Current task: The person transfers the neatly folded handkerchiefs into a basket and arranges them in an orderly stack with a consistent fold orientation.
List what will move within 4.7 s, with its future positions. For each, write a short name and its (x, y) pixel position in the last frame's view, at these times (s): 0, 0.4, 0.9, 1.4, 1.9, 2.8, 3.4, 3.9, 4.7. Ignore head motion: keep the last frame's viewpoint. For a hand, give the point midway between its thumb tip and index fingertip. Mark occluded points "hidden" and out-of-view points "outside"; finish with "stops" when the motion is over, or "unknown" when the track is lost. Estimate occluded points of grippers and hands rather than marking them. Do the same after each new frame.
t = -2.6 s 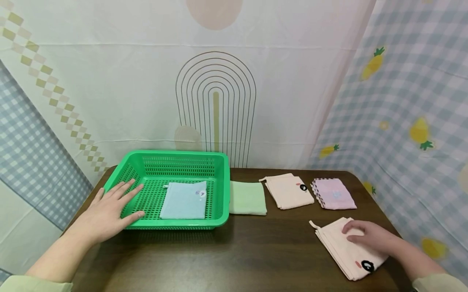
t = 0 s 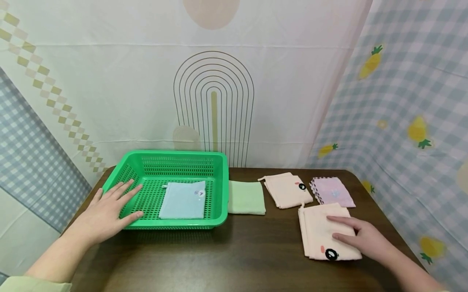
cream folded handkerchief with black eye patch: (329, 233) (324, 229) (320, 227) (312, 222) (304, 217) (296, 210) (287, 204) (281, 199) (268, 189)
right hand: (331, 224) (328, 222) (324, 221) (318, 217) (311, 214) (303, 207) (295, 201) (289, 195) (277, 185)

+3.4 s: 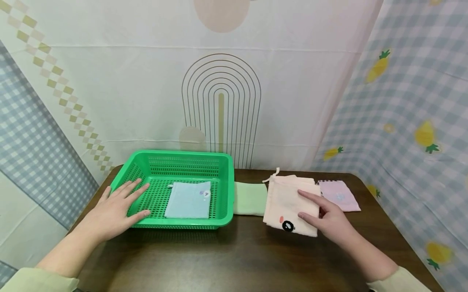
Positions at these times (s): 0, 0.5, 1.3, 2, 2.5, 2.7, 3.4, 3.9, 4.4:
cream folded handkerchief with black eye patch: (292, 206) (286, 201) (273, 190) (254, 187) (240, 187) (235, 187) (222, 186) (211, 184) (204, 185)
right hand: (300, 203) (294, 197) (283, 187) (264, 183) (248, 182) (243, 182) (227, 180) (216, 178) (206, 178)

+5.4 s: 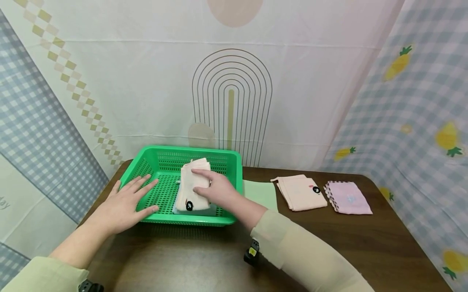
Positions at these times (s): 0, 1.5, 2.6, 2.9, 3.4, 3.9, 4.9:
right hand: (194, 179) (197, 185) (211, 185) (210, 184) (203, 179) (200, 177) (215, 181)

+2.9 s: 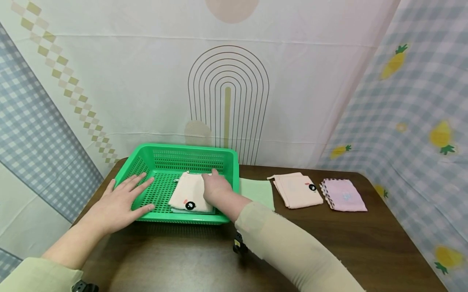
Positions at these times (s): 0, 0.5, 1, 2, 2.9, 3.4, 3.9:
right hand: (207, 182) (200, 177) (197, 175) (211, 179) (230, 185) unknown

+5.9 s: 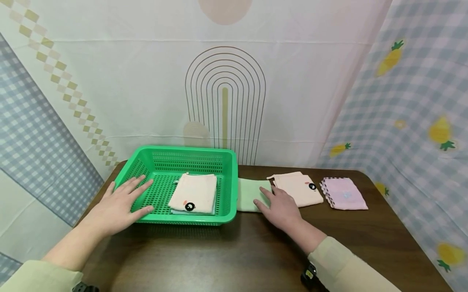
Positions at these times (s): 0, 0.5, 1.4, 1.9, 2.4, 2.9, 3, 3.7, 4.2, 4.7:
right hand: (259, 194) (259, 192) (259, 191) (260, 190) (261, 190) (258, 191) (258, 191) (256, 189) (254, 188) (254, 184)

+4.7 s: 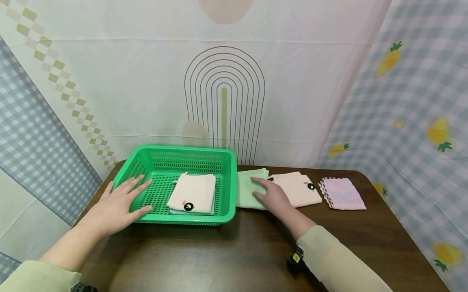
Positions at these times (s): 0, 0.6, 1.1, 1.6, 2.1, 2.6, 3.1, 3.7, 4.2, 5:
light green folded handkerchief: (252, 190) (253, 188) (254, 185) (258, 182) (260, 176) (263, 171) (264, 166) (260, 162) (253, 163) (239, 167)
right hand: (253, 184) (255, 183) (258, 180) (261, 177) (265, 171) (269, 166) (269, 162) (265, 159) (259, 160) (245, 163)

